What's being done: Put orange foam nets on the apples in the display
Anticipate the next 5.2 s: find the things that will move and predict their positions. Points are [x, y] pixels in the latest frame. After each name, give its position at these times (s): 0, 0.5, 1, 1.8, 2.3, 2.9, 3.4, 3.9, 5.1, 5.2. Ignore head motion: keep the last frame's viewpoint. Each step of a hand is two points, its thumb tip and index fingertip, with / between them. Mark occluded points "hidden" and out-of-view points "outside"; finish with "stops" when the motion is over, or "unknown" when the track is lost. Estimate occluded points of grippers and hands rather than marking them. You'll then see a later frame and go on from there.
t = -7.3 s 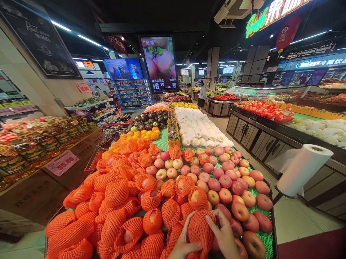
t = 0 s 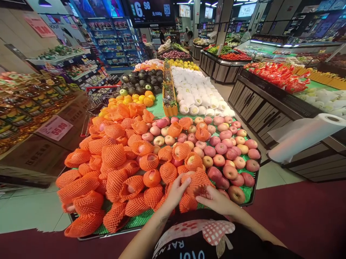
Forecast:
apple in orange foam net: [196, 184] [191, 190] [207, 152] [180, 151] stops
yellowish apple in orange foam net: [174, 130] [174, 130] [174, 130] [169, 130] [159, 136] [144, 144] [113, 196] [108, 199] [116, 137] [116, 137]
left hand: [190, 178]/[192, 175] [183, 180]/[185, 175] [176, 182]/[179, 179] [105, 207]/[111, 200] [52, 218]/[62, 211] [98, 180]/[106, 177] [105, 190]/[106, 196] [103, 215]/[114, 181] [79, 181]/[63, 169] [77, 180]/[62, 169]
right hand: [197, 200]/[190, 188] [199, 182]/[192, 177] [202, 148]/[206, 141] [176, 124]/[177, 124] unknown

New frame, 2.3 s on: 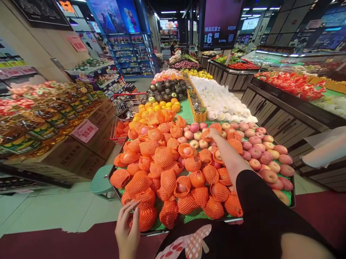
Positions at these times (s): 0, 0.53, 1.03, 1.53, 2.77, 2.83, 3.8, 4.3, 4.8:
yellowish apple in orange foam net: [208, 139] [202, 147] [186, 191] [181, 194] [164, 140] stops
orange foam net: hidden hidden hidden hidden hidden hidden [166, 177] [181, 193] [182, 190]
left hand: [138, 208]/[140, 203] [168, 177]/[171, 175] [174, 186]/[173, 192] [179, 208]/[176, 179] [146, 177]/[135, 167] [144, 177]/[134, 167] [163, 187]/[165, 180] [175, 196]/[177, 196] [178, 203]/[181, 206]

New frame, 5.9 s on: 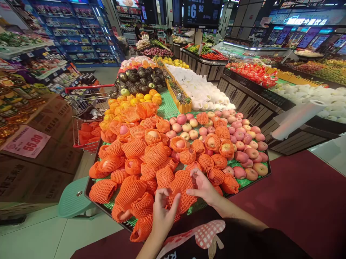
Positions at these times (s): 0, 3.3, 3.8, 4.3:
orange foam net: [182, 189] hidden hidden [194, 193]
red apple: [182, 119] hidden hidden [181, 191]
left hand: [177, 194]/[169, 197] [154, 188]/[157, 185] [170, 181]/[169, 176] [184, 193]/[179, 181]

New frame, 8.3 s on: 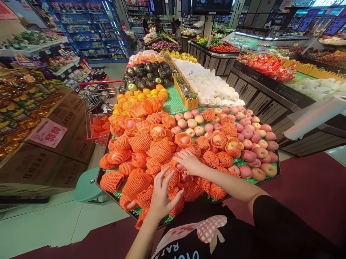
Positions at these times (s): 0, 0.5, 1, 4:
orange foam net: [183, 169] [181, 162] stops
left hand: [179, 187]/[174, 171] [155, 180]/[151, 171] [137, 175]/[135, 168] [172, 187]/[177, 189]
right hand: [185, 171]/[174, 159] [160, 121]/[160, 117] unknown

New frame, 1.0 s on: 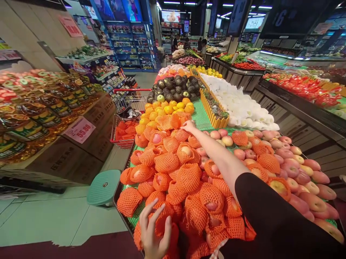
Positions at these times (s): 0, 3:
left hand: [164, 214]/[165, 206] [211, 250]/[218, 256]

